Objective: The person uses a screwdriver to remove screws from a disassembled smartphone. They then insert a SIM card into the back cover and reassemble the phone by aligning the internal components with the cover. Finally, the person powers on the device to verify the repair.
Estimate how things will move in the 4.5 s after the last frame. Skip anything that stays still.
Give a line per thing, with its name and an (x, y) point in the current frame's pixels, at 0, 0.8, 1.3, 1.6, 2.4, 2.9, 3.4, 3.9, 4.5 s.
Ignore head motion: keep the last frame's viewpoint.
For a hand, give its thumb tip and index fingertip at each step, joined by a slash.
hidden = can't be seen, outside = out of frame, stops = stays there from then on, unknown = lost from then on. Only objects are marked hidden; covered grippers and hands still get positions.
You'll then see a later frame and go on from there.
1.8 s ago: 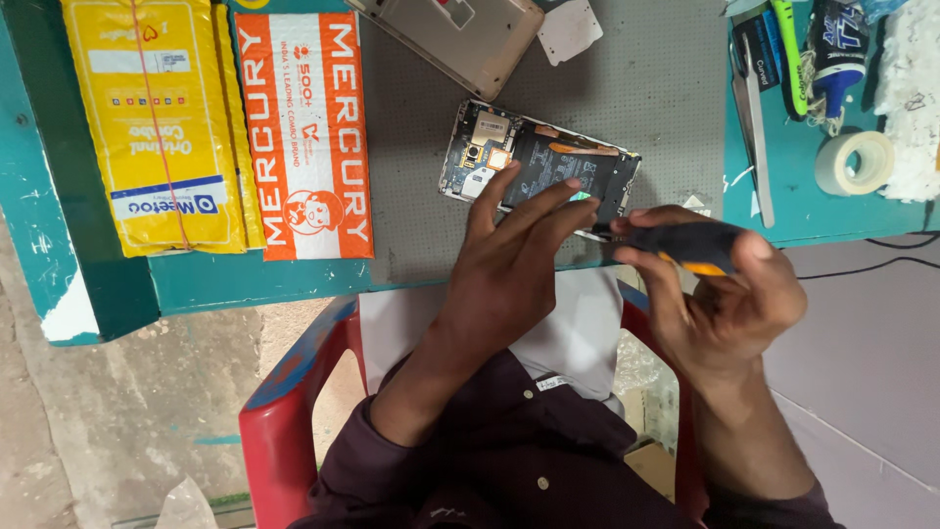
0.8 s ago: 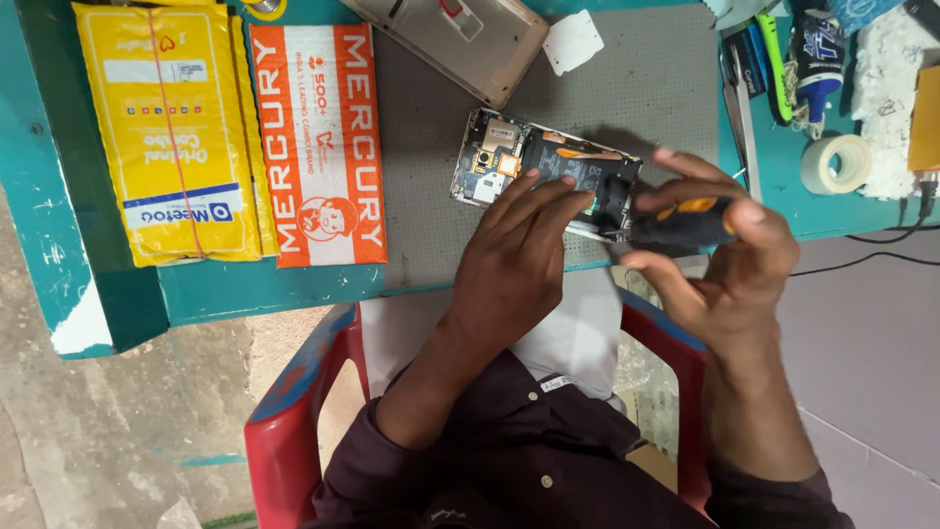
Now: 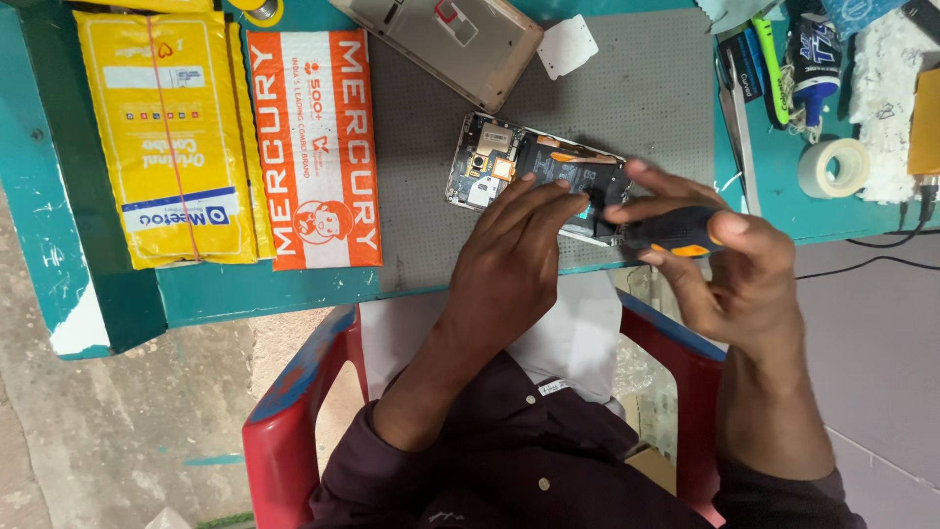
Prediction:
black and orange screwdriver: (668, 231) (666, 238) (676, 235) (677, 234) (661, 244) (657, 234) (663, 235) (662, 228) (660, 256)
left hand: (548, 234)/(576, 197) (550, 228)/(576, 198) (552, 230)/(577, 198) (551, 227)/(576, 199) (500, 34)/(496, 22) (495, 28)/(499, 27) (526, 88)/(514, 77) (556, 222)/(547, 201) (546, 233)/(557, 215)
right hand: (633, 263)/(689, 210) (624, 263)/(697, 217) (617, 274)/(723, 222) (624, 262)/(726, 202) (607, 262)/(703, 218) (611, 251)/(707, 206) (637, 251)/(702, 206) (639, 244)/(699, 207) (631, 268)/(689, 238)

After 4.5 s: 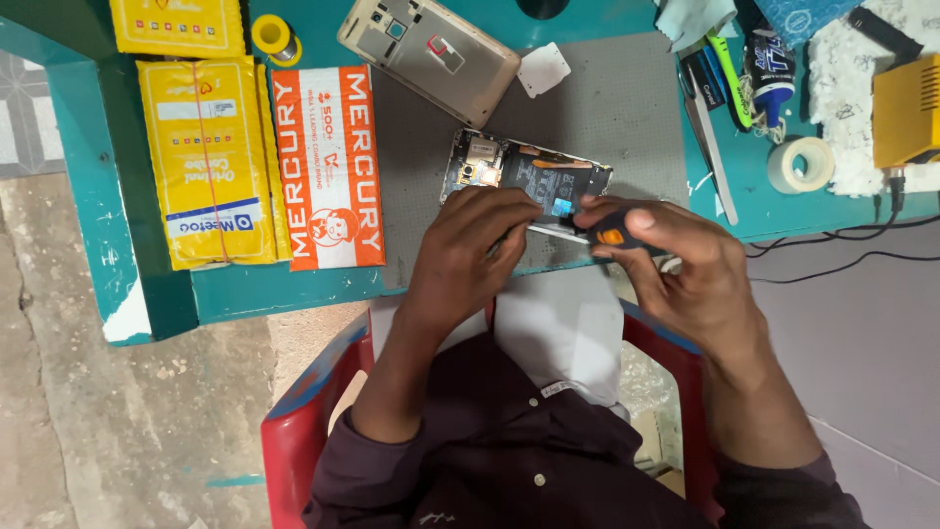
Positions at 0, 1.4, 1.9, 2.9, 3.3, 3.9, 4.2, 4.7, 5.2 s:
black and orange screwdriver: (614, 234) (608, 224) (619, 209) (721, 275) (712, 277) (701, 275) (694, 257) (662, 250) (646, 240)
left hand: (525, 229)/(531, 211) (537, 223)/(542, 199) (555, 234)/(551, 181) (588, 256)/(562, 191) (587, 252)/(566, 193) (589, 253)/(579, 198) (579, 248)/(583, 201) (554, 240)/(591, 209) (538, 235)/(570, 199)
right hand: (596, 252)/(628, 209) (587, 243)/(638, 202) (595, 225)/(664, 199) (658, 271)/(804, 292) (651, 275)/(783, 296) (665, 264)/(760, 282) (665, 251)/(760, 262) (639, 255)/(711, 253) (620, 248)/(685, 219)

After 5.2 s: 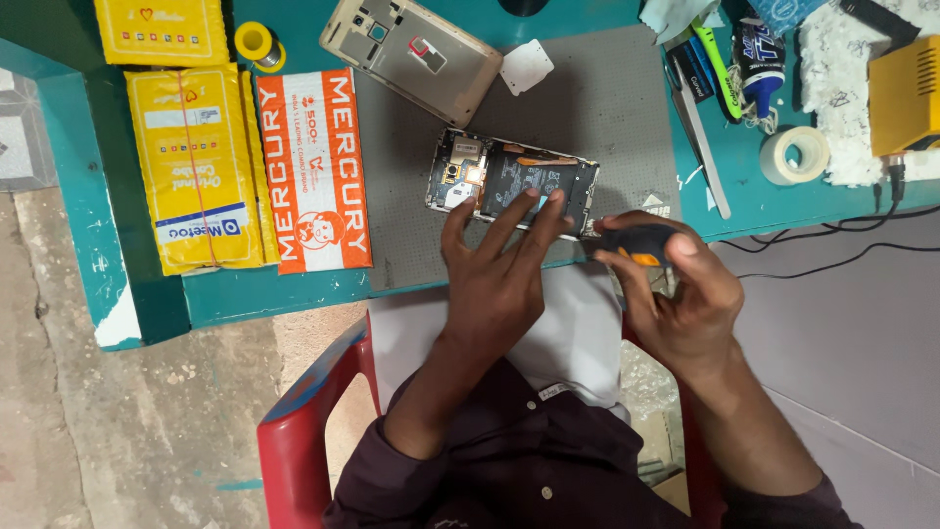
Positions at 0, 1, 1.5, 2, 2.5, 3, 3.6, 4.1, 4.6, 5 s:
black and orange screwdriver: (634, 244) (624, 227) (617, 225) (624, 217) (621, 220) (619, 217) (619, 224) (625, 211) (622, 227) (618, 223)
left hand: (530, 242)/(559, 204) (541, 234)/(552, 192) (537, 230)/(549, 191) (542, 231)/(549, 192) stops
right hand: (611, 253)/(669, 221) (580, 271)/(625, 204) (598, 253)/(623, 204) (587, 255)/(634, 195) (590, 260)/(621, 200) (596, 250)/(625, 201) (578, 258)/(628, 206) (598, 251)/(639, 194) (573, 239)/(656, 211) (594, 243)/(642, 202)

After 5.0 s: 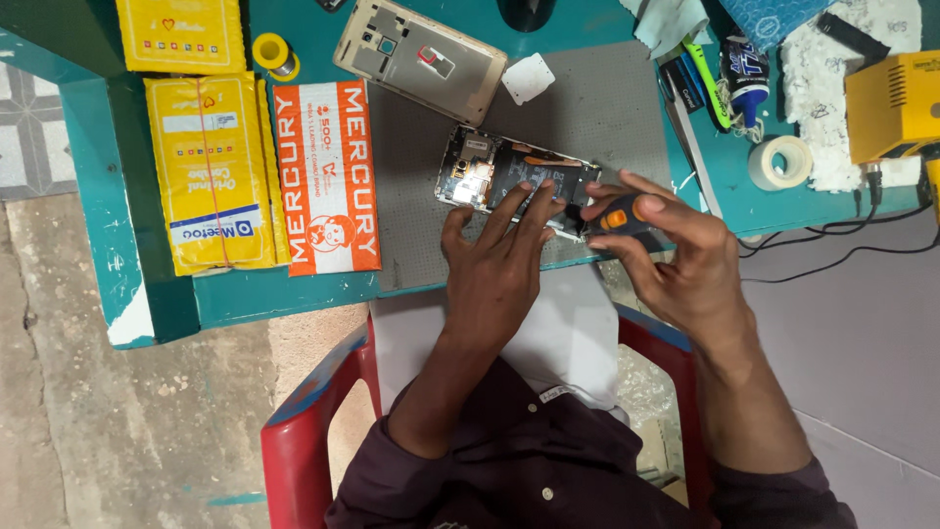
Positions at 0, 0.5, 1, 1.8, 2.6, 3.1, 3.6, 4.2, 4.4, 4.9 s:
black and orange screwdriver: (618, 217) (622, 216) (629, 214) (612, 219) (616, 207) (629, 206) (631, 197) (614, 211) (640, 201) (754, 218)
left hand: (547, 232)/(548, 189) (548, 231)/(548, 190) (547, 232)/(549, 189) (470, 98)/(478, 94) (464, 114)/(473, 115) (462, 114)/(477, 107) (467, 116)/(480, 116) (475, 115)/(474, 108) (467, 85)/(460, 71) (561, 265)/(545, 263)
right hand: (595, 239)/(641, 195) (588, 257)/(639, 194) (584, 244)/(656, 187) (588, 233)/(640, 194) (586, 219)/(652, 183) (591, 219)/(663, 183) (590, 215)/(671, 167) (594, 221)/(643, 190) (603, 220)/(681, 169) (689, 230)/(840, 195)

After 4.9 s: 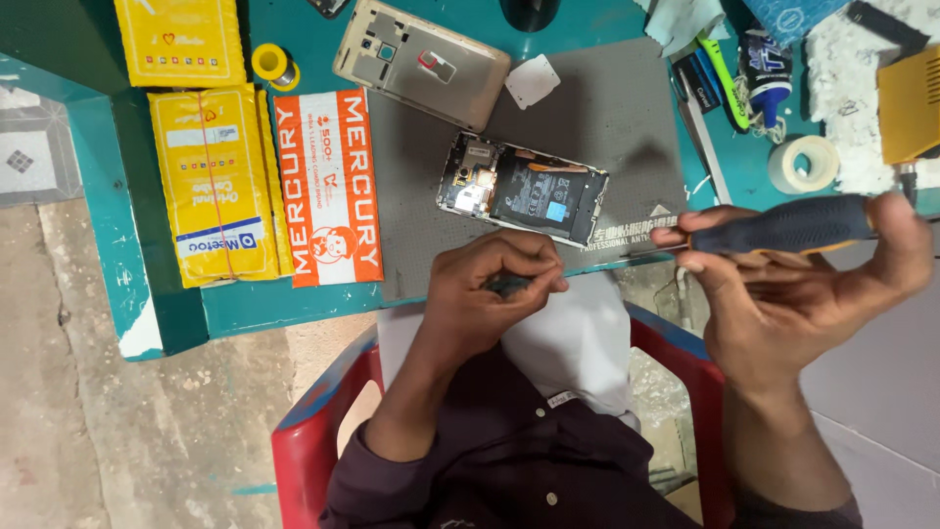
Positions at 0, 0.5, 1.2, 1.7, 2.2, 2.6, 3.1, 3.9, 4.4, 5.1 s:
black and orange screwdriver: (764, 232) (741, 315) (734, 328) (730, 221) (678, 168) (703, 168) (707, 158) (688, 166) (715, 158) (687, 137)
left hand: (560, 274)/(542, 272) (555, 283)/(545, 269) (562, 283)/(548, 271) (592, 244)/(591, 236) (551, 203)/(597, 175) (561, 203)/(592, 174) (548, 202)/(586, 163) (538, 211)/(575, 173) (536, 208)/(588, 161) (540, 206)/(578, 146)
right hand: (696, 238)/(858, 217) (661, 304)/(686, 275) (675, 320)/(651, 316) (669, 226)/(819, 210) (639, 185)/(726, 138) (659, 178)/(771, 148) (665, 164)/(780, 139) (635, 187)/(740, 142) (662, 165)/(789, 141) (644, 155)/(742, 106)

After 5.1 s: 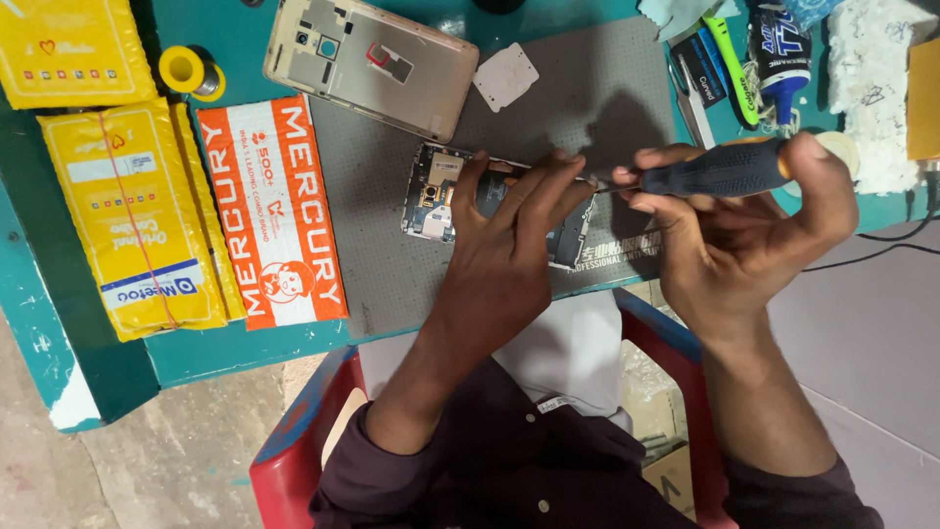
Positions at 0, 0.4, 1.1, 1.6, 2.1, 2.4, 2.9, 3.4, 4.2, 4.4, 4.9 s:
black and orange screwdriver: (705, 172) (693, 177) (654, 177) (657, 167) (655, 166) (655, 170) (669, 157) (664, 162) (647, 170) (659, 162) (660, 167)
left hand: (527, 230)/(570, 166) (542, 219)/(572, 164) (549, 256)/(566, 219) (542, 261)/(554, 225) (567, 270)/(562, 240) (565, 270)/(561, 241) (569, 273)/(562, 241) (572, 276)/(562, 242) stops
right hand: (650, 180)/(783, 151) (645, 184)/(765, 155) (607, 196)/(707, 142) (617, 204)/(702, 136) (613, 201)/(702, 129) (602, 207)/(693, 130) (588, 199)/(717, 127) (605, 216)/(713, 132) (605, 216)/(671, 134) (590, 209)/(691, 129) (619, 222)/(697, 135)

